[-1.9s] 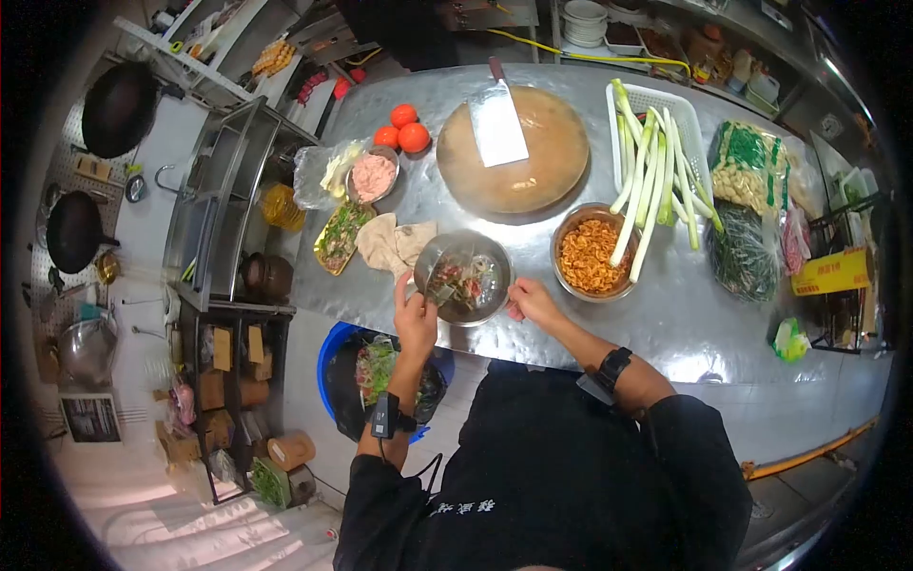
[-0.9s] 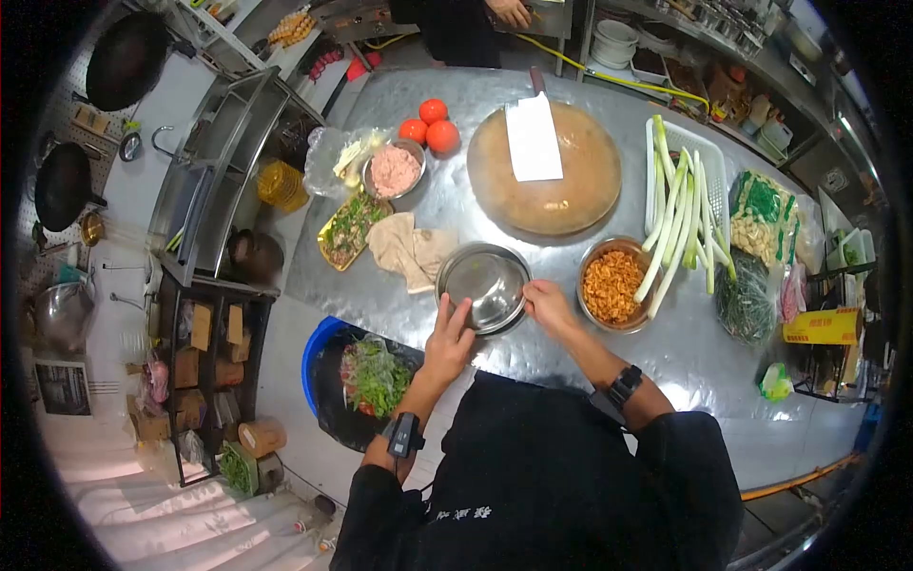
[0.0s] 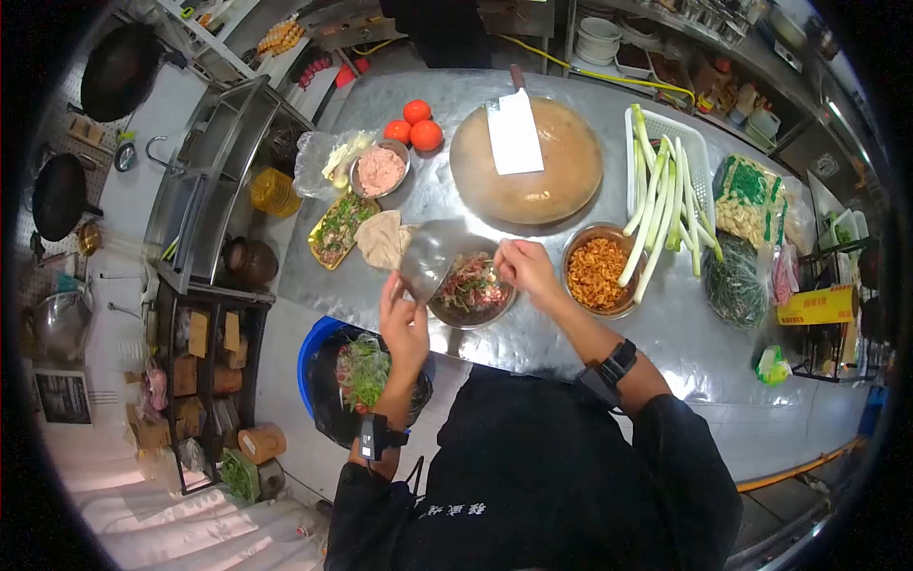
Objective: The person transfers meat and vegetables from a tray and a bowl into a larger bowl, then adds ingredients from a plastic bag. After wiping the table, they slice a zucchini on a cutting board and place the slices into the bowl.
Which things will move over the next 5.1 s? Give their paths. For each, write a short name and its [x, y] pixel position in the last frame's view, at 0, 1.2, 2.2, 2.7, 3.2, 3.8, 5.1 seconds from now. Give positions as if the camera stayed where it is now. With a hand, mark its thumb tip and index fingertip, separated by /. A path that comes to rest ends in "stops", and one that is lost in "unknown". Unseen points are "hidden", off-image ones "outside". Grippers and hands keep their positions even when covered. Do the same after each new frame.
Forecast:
small steel bowl: [431, 258] [321, 311] [291, 350] [273, 341] [341, 301] [380, 272] [435, 261]
yellow rectangular tray: [341, 228] [341, 228] [338, 233] [341, 296] [510, 292] [477, 279] [463, 278]
left hand: [421, 306]/[416, 313] [328, 344]/[322, 337] [296, 378]/[291, 373] [283, 369]/[283, 360] [337, 336]/[335, 342] [365, 308]/[362, 318] [412, 302]/[406, 307]
right hand: [502, 243]/[499, 265] [403, 269]/[397, 259] [338, 266]/[342, 269] [374, 324]/[375, 315] [547, 265]/[554, 262] [489, 240]/[493, 237] [472, 260]/[485, 259]

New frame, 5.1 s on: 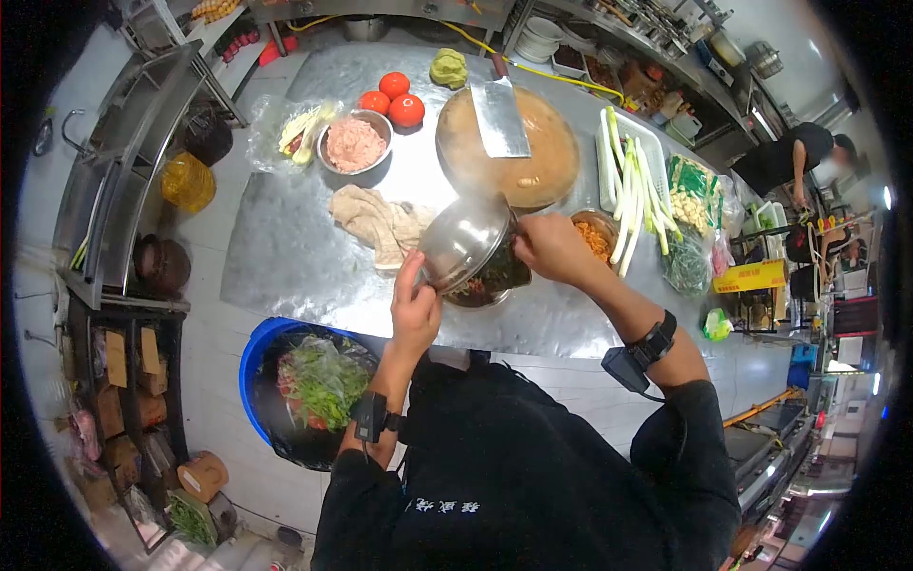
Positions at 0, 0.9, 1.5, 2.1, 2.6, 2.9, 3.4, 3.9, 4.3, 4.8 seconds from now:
small steel bowl: [464, 243] [439, 286] [407, 248] [445, 221] [463, 214] [480, 253] [453, 256] [476, 267] [462, 246] [432, 245]
yellow rectangular tray: [504, 260] [523, 238] [516, 241] [568, 241] [566, 250] [571, 258] [595, 229] [581, 235] [573, 235] [596, 221]
left hand: [436, 291]/[429, 297] [424, 326]/[422, 327] [407, 296]/[403, 307] [443, 254]/[430, 263] [457, 254]/[448, 263] [460, 294]/[458, 303] [429, 304]/[429, 314] [445, 304]/[443, 317] [447, 286]/[444, 300] [412, 287]/[408, 298]
right hand: [519, 240]/[529, 239] [538, 213]/[544, 214] [548, 242]/[550, 241] [585, 229]/[595, 231] [590, 227]/[593, 228] [588, 225]/[590, 227] [613, 201]/[615, 204] [597, 201]/[596, 200] [591, 204]/[588, 204] [621, 194]/[624, 196]

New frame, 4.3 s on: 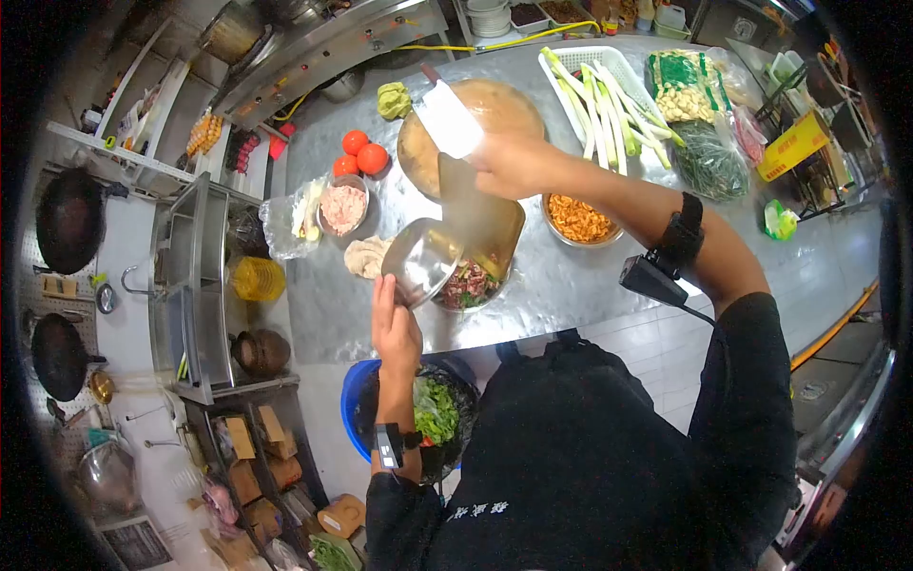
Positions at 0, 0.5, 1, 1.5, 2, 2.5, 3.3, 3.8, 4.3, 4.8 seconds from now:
small steel bowl: [421, 263] [403, 270] [391, 244] [417, 259] [354, 363] [338, 342] [327, 335] stops
yellow rectangular tray: [481, 217] [479, 197] [485, 224] [499, 232] [386, 334] [355, 316] [347, 308] stops
clear plastic bag: [294, 218] [294, 218] [294, 218] [294, 218] [294, 218] [294, 218] [300, 216] [301, 234] [337, 227] [403, 230]
bunch of white enoki mushrooms: [304, 210] [304, 210] [304, 210] [304, 210] [304, 210] [304, 210] [304, 210] [302, 221] [330, 213] [394, 219]
red raw meat slices: hidden hidden hidden hidden hidden hidden [292, 225] [295, 231] [321, 233] [394, 227]
zucchini slice: hidden hidden hidden hidden hidden hidden [302, 232] [289, 243] [314, 248] [381, 240]
left hand: [402, 305]/[404, 317] [387, 313]/[385, 323] [376, 289]/[374, 303] [390, 297]/[392, 309] [336, 400]/[343, 403] [329, 375]/[333, 381] [277, 237]/[254, 231] [262, 243]/[263, 240] [276, 235]/[274, 226] [339, 220]/[334, 210]
right hand: [486, 178]/[492, 177] [499, 154]/[510, 152] [505, 187]/[518, 186] [541, 225]/[544, 232] [399, 336]/[400, 336] [366, 305]/[371, 309] [314, 206]/[309, 196] [299, 220]/[294, 221] [345, 218]/[337, 217] [433, 205]/[427, 206]

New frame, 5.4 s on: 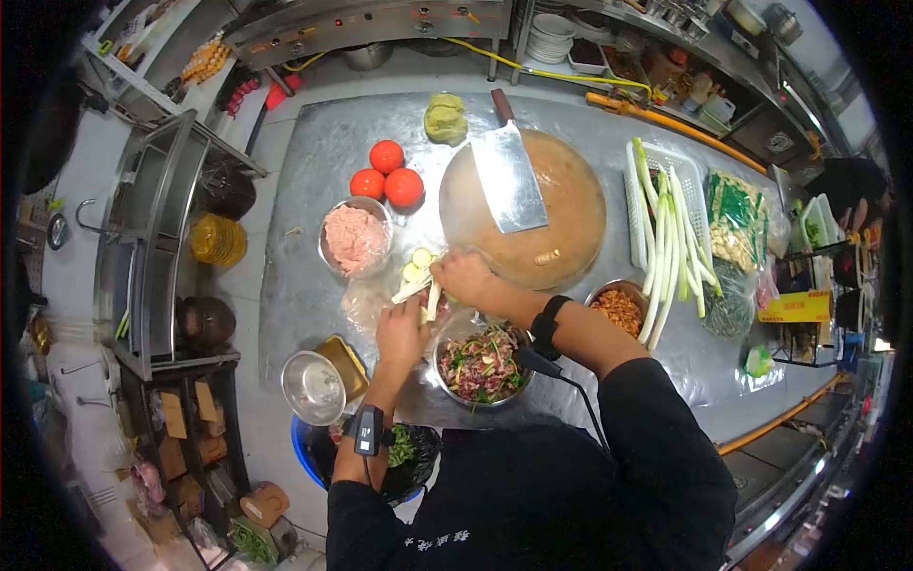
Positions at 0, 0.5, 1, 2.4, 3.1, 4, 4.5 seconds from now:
clear plastic bag: [414, 290] [446, 286] [435, 295] stops
zucchini slice: hidden [482, 230] [470, 209] stops
zucchini slice: [440, 307] [455, 294] [455, 294] [506, 221] [523, 234] stops
left hand: [425, 326]/[420, 303] [434, 289]/[426, 267] [421, 249]/[419, 240] [432, 273]/[433, 269] [359, 404]/[361, 399] [352, 457]/[349, 452] [349, 470]/[334, 456]
right hand: [449, 280]/[447, 273] [492, 239]/[483, 219] [551, 257]/[552, 248] [512, 237]/[504, 216] [415, 265]/[400, 263] [419, 272]/[411, 271] [410, 278]/[405, 266]

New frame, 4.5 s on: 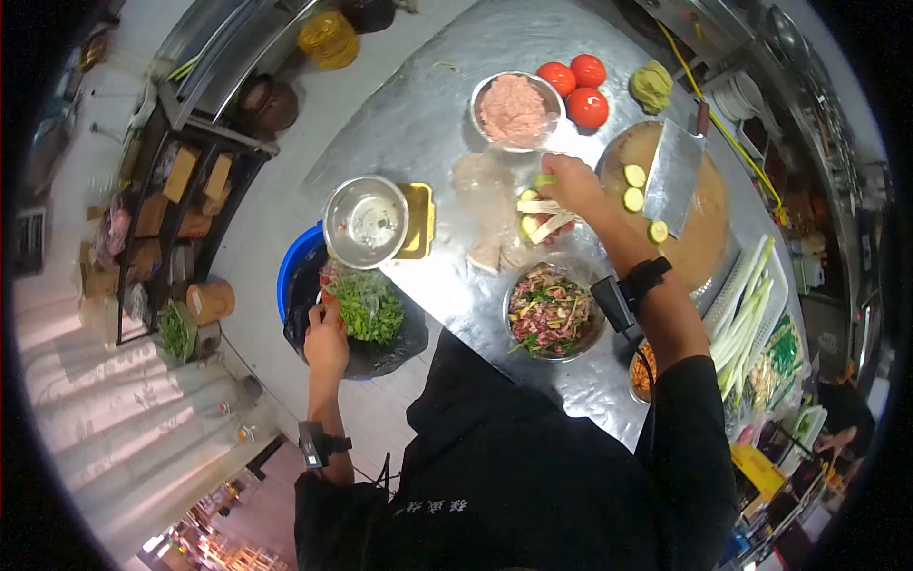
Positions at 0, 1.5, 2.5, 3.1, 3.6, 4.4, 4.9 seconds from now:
clear plastic bag: [522, 214] [535, 214] [527, 208] [583, 200] [565, 256] [570, 262] [591, 279]
bunch of white enoki mushrooms: [546, 217] [546, 217] [549, 203] [603, 200] [572, 310] stops
red raw meat slices: [559, 228] hidden [547, 212] hidden hidden [593, 298] [592, 308]
zucchini slice: [545, 180] [643, 218] stops
left hand: [342, 328]/[337, 306] [515, 197]/[527, 186] [509, 166]/[510, 140] [510, 189]/[523, 175] [491, 298]/[501, 286] [517, 298]/[527, 279] [546, 326]/[559, 306]
right hand: [546, 188]/[548, 174] [524, 230]/[518, 212] [596, 232]/[611, 222] [692, 266]/[689, 256] [645, 340]/[653, 329] [592, 341]/[598, 320] [586, 345]/[591, 330]

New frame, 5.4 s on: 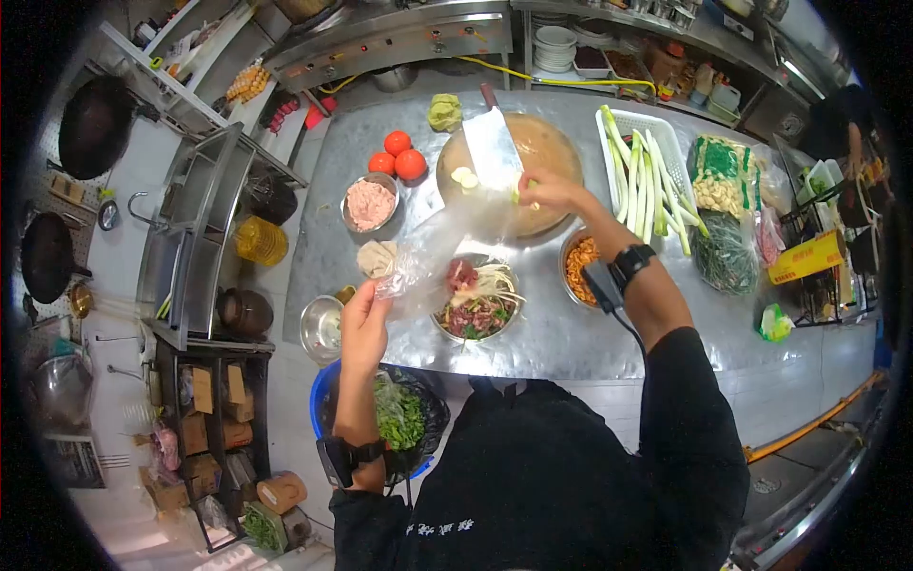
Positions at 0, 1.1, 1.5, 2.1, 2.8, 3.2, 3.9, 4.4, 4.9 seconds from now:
large steel bowl of meat and vegetables: [475, 297] [475, 297] [475, 297] [475, 297] [479, 293] [496, 202] [434, 274] [424, 276] [424, 275]
clear plastic bag: [439, 250] [408, 256] [362, 335] [359, 439] [370, 405] stops
beige wiping cloth: [378, 258] [378, 258] [378, 258] [378, 258] [409, 263] [538, 319] [285, 230] [321, 197] hidden
bunch of white enoki mushrooms: [485, 284] [485, 284] [485, 284] [485, 284] [485, 284] [513, 205] [443, 274] [436, 280] [432, 278]
red raw meat slices: [462, 274] [462, 274] [462, 274] [462, 274] [462, 274] [518, 175] [453, 254] [443, 259] [444, 259]
left hand: [387, 295]/[396, 286] [341, 321]/[348, 311] [373, 395]/[334, 360] [366, 465]/[336, 457] [402, 273]/[393, 257] [536, 334]/[543, 315] [283, 245]/[283, 228] [343, 218]/[343, 199] [282, 313]/[279, 303]
right hand: [519, 202]/[523, 190] [472, 198]/[453, 188] [342, 366]/[338, 341] [394, 423]/[389, 410] [511, 321]/[507, 319] [547, 230]/[539, 227] [471, 293]/[469, 297] [461, 298]/[458, 299] [460, 298]/[458, 301]

